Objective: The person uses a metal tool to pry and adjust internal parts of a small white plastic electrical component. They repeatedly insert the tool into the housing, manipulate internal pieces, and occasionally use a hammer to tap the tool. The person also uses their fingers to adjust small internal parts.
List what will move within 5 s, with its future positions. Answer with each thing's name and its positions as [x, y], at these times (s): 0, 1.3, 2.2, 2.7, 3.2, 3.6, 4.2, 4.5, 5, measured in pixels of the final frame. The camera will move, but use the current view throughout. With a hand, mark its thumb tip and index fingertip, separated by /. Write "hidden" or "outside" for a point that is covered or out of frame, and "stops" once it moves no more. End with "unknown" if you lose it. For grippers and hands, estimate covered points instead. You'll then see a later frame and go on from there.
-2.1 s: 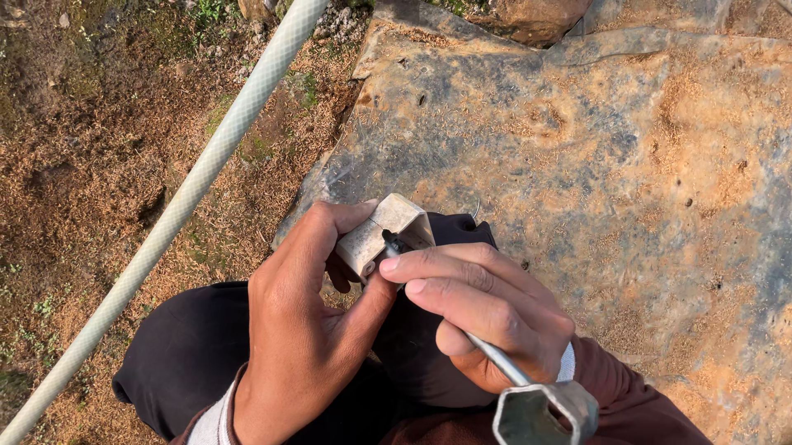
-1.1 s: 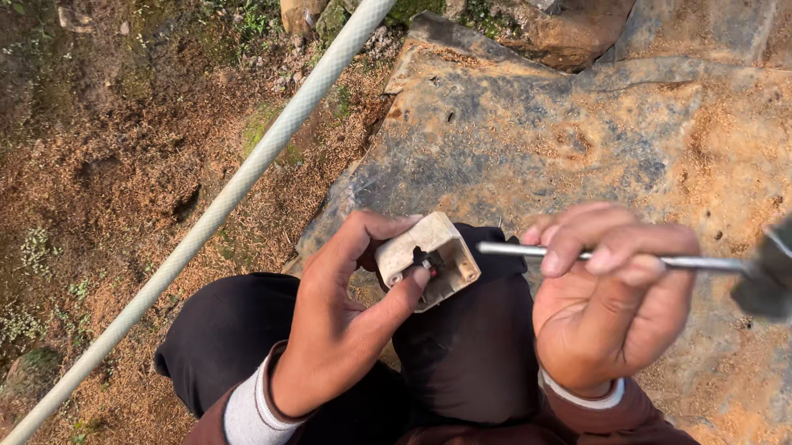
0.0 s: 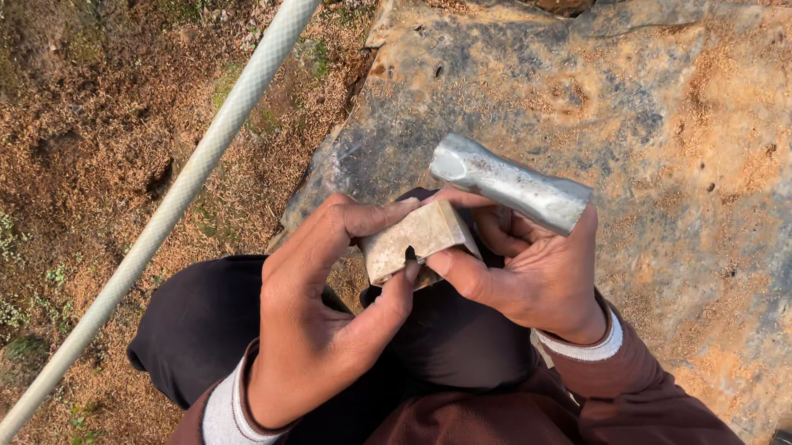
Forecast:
white plastic electrical switch housing: [420, 244] [422, 222] [411, 225] [415, 227] [413, 225] [393, 202] [345, 186] [376, 201] [405, 217]
metal T-shaped socket wrench with screwdriver shaft: [520, 204] [535, 182] [714, 240] [701, 286] [684, 272] [662, 282] [579, 268] [575, 278] [576, 276]
left hand: [410, 270]/[404, 209] [417, 247]/[397, 188] [427, 250]/[411, 181] [429, 251]/[415, 184] [425, 248]/[404, 181] [396, 222]/[372, 177] [345, 206]/[316, 146] [371, 229]/[342, 182] [416, 249]/[385, 194]
right hand: [448, 257]/[459, 190] [482, 228]/[478, 178] [723, 263]/[677, 191] [723, 325]/[736, 272] [725, 323]/[710, 263] [721, 335]/[688, 259] [615, 321]/[612, 245] [594, 322]/[585, 247] [542, 288]/[559, 224]

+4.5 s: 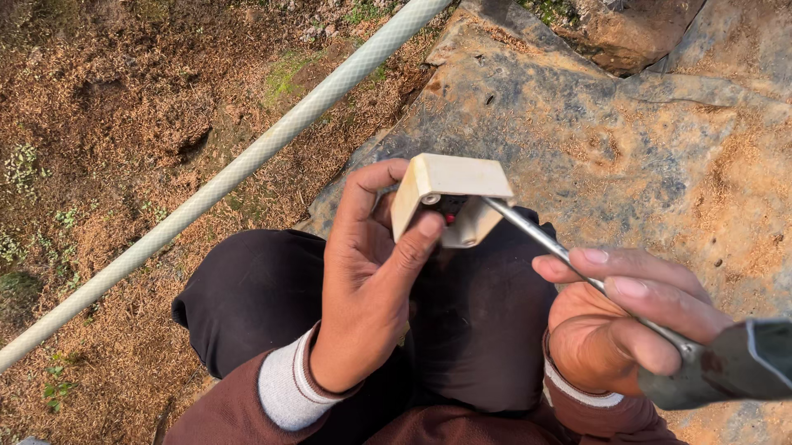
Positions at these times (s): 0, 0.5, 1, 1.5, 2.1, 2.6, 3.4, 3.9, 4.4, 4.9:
white plastic electrical switch housing: [452, 199] [481, 219] [505, 227] [510, 223] [504, 227] [510, 228] [499, 226] [514, 216] [505, 218] [506, 226]
metal T-shaped socket wrench with screwdriver shaft: [631, 307] [651, 300] [688, 317] [689, 328] [703, 318] [687, 343] [697, 317] [693, 305] [732, 358] [714, 327]
left hand: [441, 224]/[421, 175] [484, 251]/[466, 194] [497, 277]/[488, 215] [506, 250]/[493, 193] [502, 246]/[480, 202] [497, 260]/[497, 233] [481, 260]/[494, 221] [493, 244]/[479, 179] [497, 242]/[499, 186] [490, 263]/[496, 199]
right hand: [649, 350]/[642, 279] [620, 305]/[633, 251] [651, 308]/[657, 261] [645, 324]/[658, 272] [624, 306]/[612, 260] [635, 336]/[647, 300] [613, 302]/[633, 254] [629, 296]/[642, 250] [674, 297]/[613, 287] [662, 317]/[652, 270]

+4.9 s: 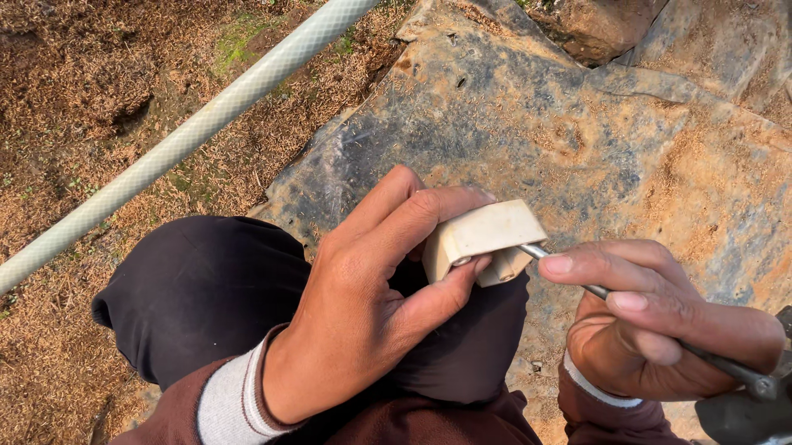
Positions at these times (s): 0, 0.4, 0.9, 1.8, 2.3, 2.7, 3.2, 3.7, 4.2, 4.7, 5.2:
white plastic electrical switch housing: [484, 241] [485, 248] [481, 246] [487, 262] [491, 262] [493, 263] [498, 264] [496, 262] [494, 258] [492, 259] [495, 252]
metal T-shaped socket wrench with screwdriver shaft: [683, 342] [688, 345] [666, 349] [707, 347] [694, 370] [699, 368] [693, 377] [738, 430] [722, 363] [726, 344] [725, 369]
left hand: [466, 281]/[475, 212] [465, 284]/[480, 206] [467, 273]/[471, 211] [485, 283]/[483, 229] [473, 295]/[473, 244] [476, 300]/[494, 231] [486, 298]/[499, 232] [481, 289]/[490, 240] [480, 288]/[484, 247] [481, 288]/[486, 251] [489, 284]/[496, 233]
right hand: [631, 328]/[627, 284] [586, 315]/[567, 266] [628, 340]/[614, 287] [632, 349]/[604, 296] [600, 346]/[591, 300] [634, 368]/[583, 299] [611, 350]/[607, 302] [622, 380]/[662, 358] [675, 364]/[626, 292] [634, 333]/[600, 277] [625, 336]/[606, 280]

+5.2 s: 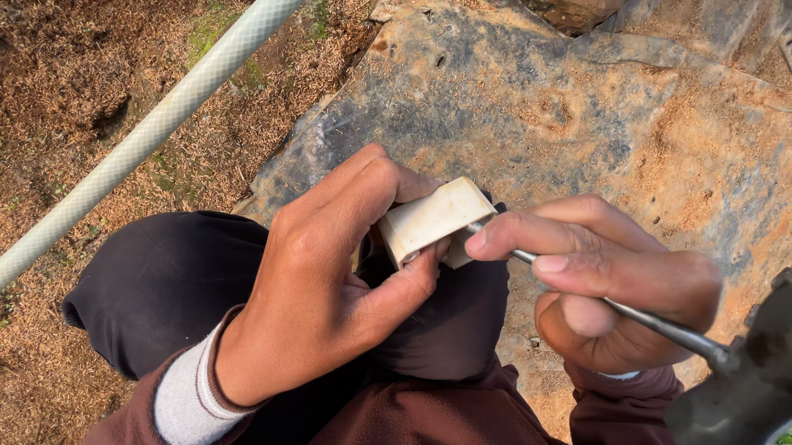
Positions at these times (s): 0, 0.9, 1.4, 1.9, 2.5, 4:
metal T-shaped socket wrench with screwdriver shaft: [639, 315] [669, 400] [606, 353] [540, 389] [578, 352] [419, 389]
left hand: [433, 254]/[436, 204] [433, 253]/[425, 211] [425, 248]/[420, 201] [426, 244]/[418, 194] [426, 244]/[412, 199] [440, 252]/[421, 191]
right hand: [551, 292]/[538, 241] [632, 410]/[617, 319] [545, 357]/[549, 311] [463, 366]/[516, 335] [501, 330]/[518, 291] [408, 338]/[424, 338]

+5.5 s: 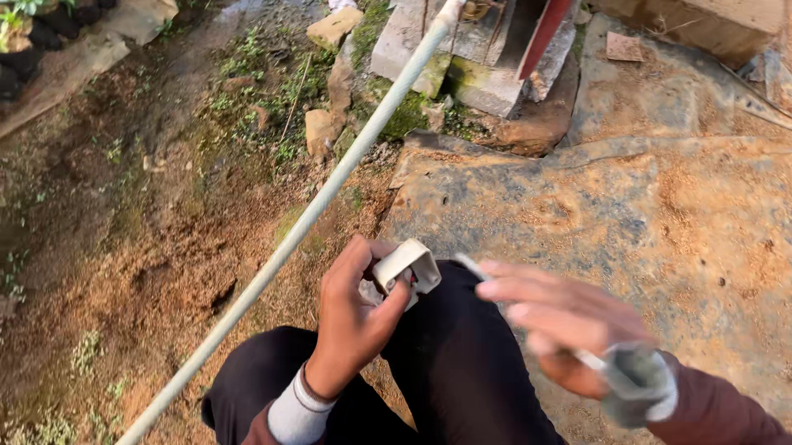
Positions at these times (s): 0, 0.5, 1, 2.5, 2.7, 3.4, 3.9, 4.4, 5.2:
white plastic electrical switch housing: [406, 269] [422, 277] [406, 258] [399, 271] [405, 269] stops
metal T-shaped socket wrench with screwdriver shaft: [563, 339] [544, 264] [553, 268] [474, 243] [543, 273] [507, 295] [504, 281] [508, 275] [517, 275]
left hand: [404, 274]/[395, 257] [415, 286]/[407, 255] [393, 269]/[383, 253] [409, 276]/[385, 240] [413, 278]/[386, 246] [398, 280]/[387, 240] [403, 280]/[392, 244] stops
right hand: [506, 330]/[510, 297] [549, 265]/[531, 272] [538, 265]/[544, 252] [447, 261]/[462, 221] [551, 299]/[530, 255] [485, 302]/[492, 279] [492, 293]/[497, 270] [494, 287]/[489, 264] [508, 295]/[488, 271]

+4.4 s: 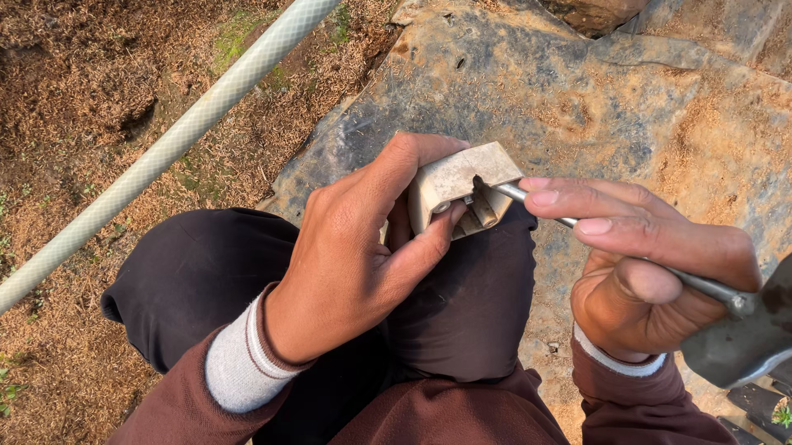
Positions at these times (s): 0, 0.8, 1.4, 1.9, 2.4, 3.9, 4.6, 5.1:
white plastic electrical switch housing: [464, 189] [468, 194] [490, 165] [459, 159] [432, 153] [424, 176] [428, 184] [438, 181]
metal T-shaped socket wrench with screwdriver shaft: [662, 268] [667, 266] [584, 192] hidden hidden [578, 266] [671, 292] [622, 275]
left hand: [456, 218]/[458, 154] [461, 219]/[466, 152] [475, 192]/[469, 134] unknown
right hand: [637, 285]/[611, 228] [641, 295]/[596, 232] [606, 238]/[590, 191] unknown

